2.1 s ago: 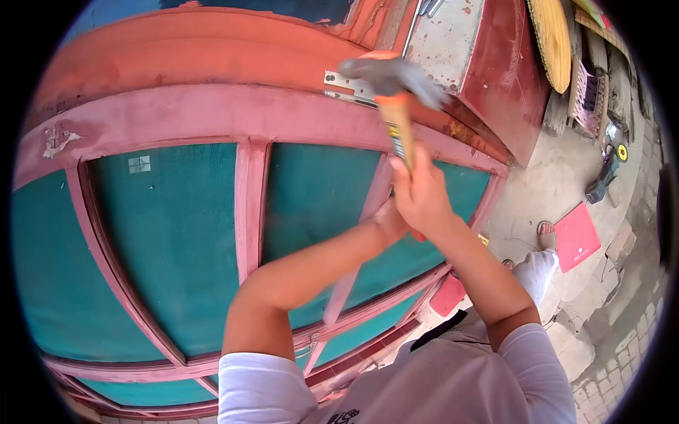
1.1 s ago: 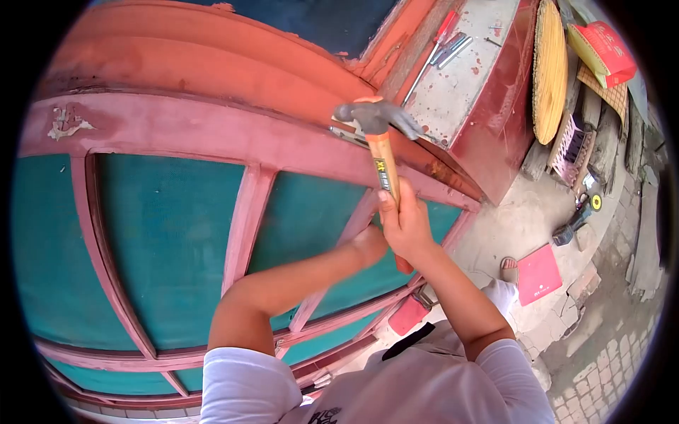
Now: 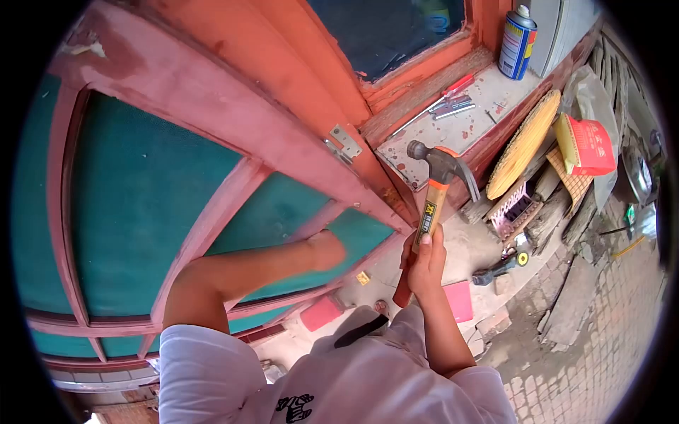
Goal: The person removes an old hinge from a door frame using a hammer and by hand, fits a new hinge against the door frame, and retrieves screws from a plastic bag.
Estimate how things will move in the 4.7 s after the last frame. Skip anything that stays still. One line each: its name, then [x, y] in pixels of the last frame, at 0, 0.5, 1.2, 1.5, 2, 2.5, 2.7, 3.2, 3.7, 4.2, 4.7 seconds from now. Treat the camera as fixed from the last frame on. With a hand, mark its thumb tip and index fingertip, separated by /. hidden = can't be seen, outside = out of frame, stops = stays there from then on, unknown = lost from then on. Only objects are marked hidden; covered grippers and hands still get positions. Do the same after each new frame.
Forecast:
claw hammer with orange and wood handle: [433, 204] [470, 181] [448, 130] [454, 128] stops
small metal screw: hidden hidden hidden hidden [382, 231] [368, 175] [362, 160] stops
left hand: [330, 261]/[326, 256] [341, 259]/[335, 252] [369, 213]/[364, 221] [357, 197]/[385, 197] [357, 213]/[387, 210] [314, 232]/[320, 226] [298, 230]/[309, 223] stops
right hand: [424, 231]/[414, 225] [479, 203]/[481, 182] [463, 124]/[450, 109] [418, 213]/[412, 208] [388, 233]/[384, 227] [373, 173]/[371, 166] [366, 164]/[367, 156] [364, 160]/[364, 156] [363, 158]/[362, 158] stops

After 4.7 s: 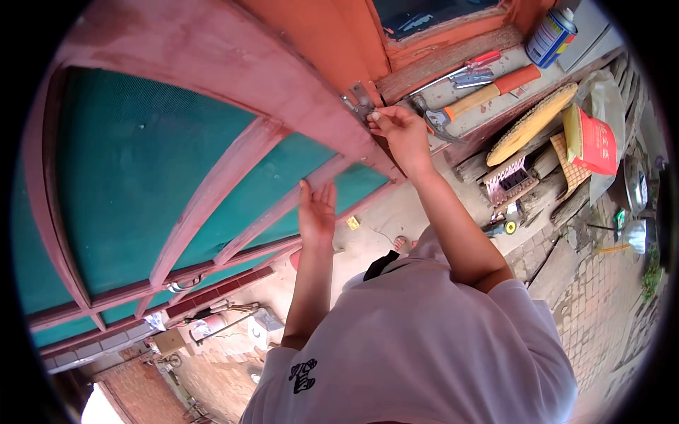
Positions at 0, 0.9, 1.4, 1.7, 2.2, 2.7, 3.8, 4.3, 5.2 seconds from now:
pink door with green screen panels: [207, 191] [207, 191] [207, 191] [186, 203] [184, 213] [188, 228] [213, 213] [209, 208] [205, 226]
left hand: [299, 182]/[312, 174] [266, 250]/[269, 240] [194, 297]/[194, 297] [179, 286]/[188, 284] [176, 284]/[188, 285] [174, 289]/[186, 290] [169, 292]/[174, 284] [166, 294]/[179, 286] [171, 290]/[180, 291]
right hand: [375, 116]/[371, 113] [381, 116]/[378, 110] [377, 117]/[379, 108] [379, 114]/[381, 105] [381, 111]/[380, 104] [391, 107]/[390, 100] [376, 121]/[374, 118] stops

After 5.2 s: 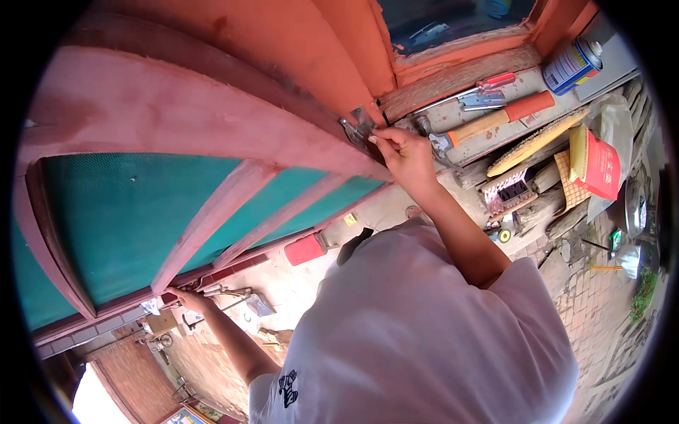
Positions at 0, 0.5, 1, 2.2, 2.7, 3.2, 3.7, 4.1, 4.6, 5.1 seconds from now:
pink door with green screen panels: [202, 225] [201, 222] [201, 222] [183, 228] [205, 212] [201, 218] stops
left hand: [168, 287]/[177, 286] [340, 220]/[347, 215] [375, 150]/[386, 143] [178, 277]/[181, 288] [225, 257]/[220, 257] [367, 168]/[374, 151] [376, 159]/[376, 141] stops

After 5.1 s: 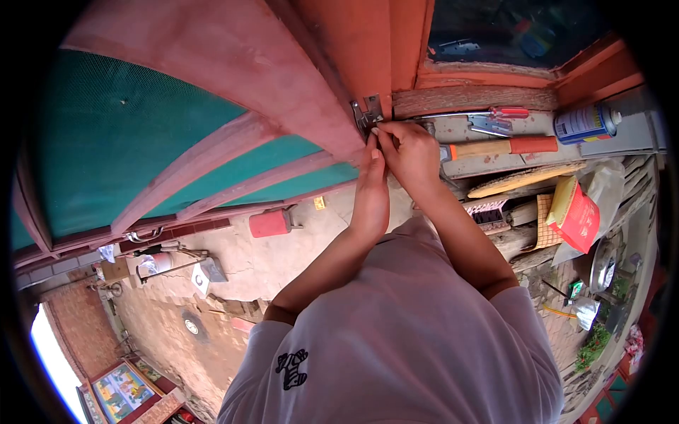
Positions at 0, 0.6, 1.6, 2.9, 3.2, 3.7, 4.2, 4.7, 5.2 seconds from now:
claw hammer with orange and wood handle: [485, 148] [485, 148] [485, 148] [481, 148] [477, 157] [445, 150] [443, 139] [444, 135] [471, 157]
left hand: [375, 152]/[382, 130] [372, 134]/[384, 124] [375, 134]/[379, 128] [369, 140]/[371, 123] [369, 140]/[371, 121] [369, 142]/[370, 121] [370, 143]/[371, 122] [366, 143]/[369, 122] [371, 155]/[378, 136]
right hand: [381, 132]/[384, 129] [381, 128]/[384, 125] [383, 128]/[390, 121] [499, 156]/[493, 138] [497, 167]/[488, 146] [467, 153]/[451, 133] [471, 149]/[453, 129] [473, 141]/[450, 124] [490, 173]/[482, 154]

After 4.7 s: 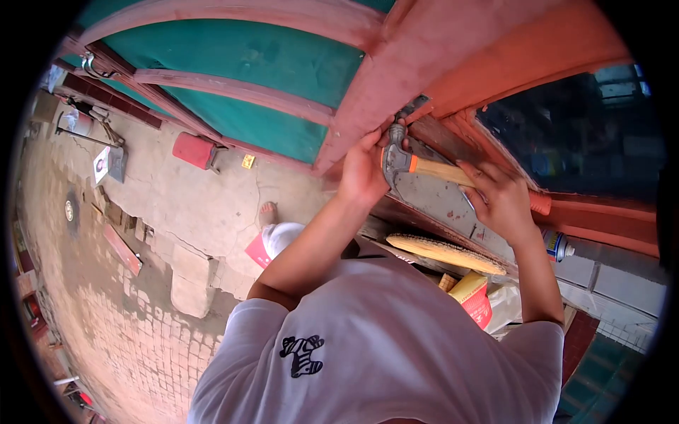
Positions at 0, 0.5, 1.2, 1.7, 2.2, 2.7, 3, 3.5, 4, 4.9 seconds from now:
claw hammer with orange and wood handle: [445, 172] [454, 203] [354, 207] [346, 177] [344, 158] [348, 156] [354, 156] [353, 153] [356, 154] [346, 173]
left hand: [376, 129]/[391, 117] [374, 142]/[387, 132] [191, 1]/outside [197, 13]/outside [190, 7]/outside stops
right hand: [467, 192]/[462, 166] [464, 224]/[467, 206] [337, 215]/[331, 203] [327, 174]/[328, 166] [326, 156]/[331, 156] [325, 153]/[335, 155] [331, 155]/[332, 157] [332, 151]/[332, 152] [330, 148]/[337, 151] [331, 157]/[337, 159]

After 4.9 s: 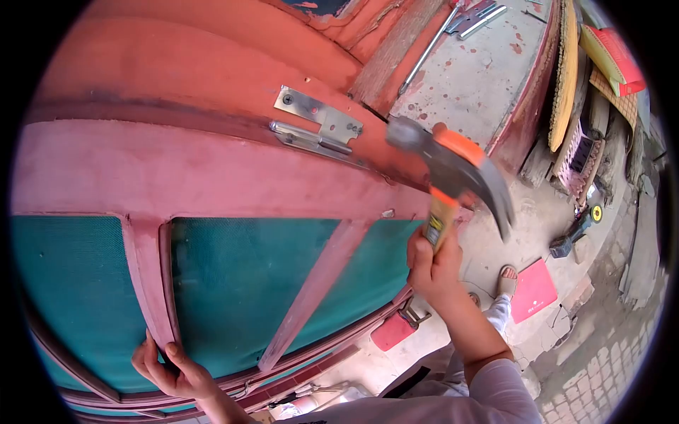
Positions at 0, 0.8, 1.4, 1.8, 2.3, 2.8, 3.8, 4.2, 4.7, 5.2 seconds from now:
claw hammer with orange and wood handle: [441, 213] [458, 219] [410, 197] [442, 222] [434, 219] [439, 204] [558, 41] [480, 33] [477, 50] [477, 50]
left hand: [164, 344]/[148, 332] [165, 344]/[150, 332] [164, 345]/[149, 334] [164, 346]/[149, 335] [166, 346]/[149, 334] [168, 341]/[148, 333] [236, 376]/[215, 367] [325, 385]/[313, 378] [381, 400]/[379, 396] [368, 413]/[365, 410]
right hand: [410, 232]/[419, 221] [423, 237]/[426, 232] [406, 231]/[416, 215] [403, 234]/[415, 219] [404, 240]/[413, 228] [423, 244]/[428, 244] [588, 53]/[561, 16] [506, 27]/[474, 6] [504, 58]/[489, 50] [396, 408]/[395, 399]

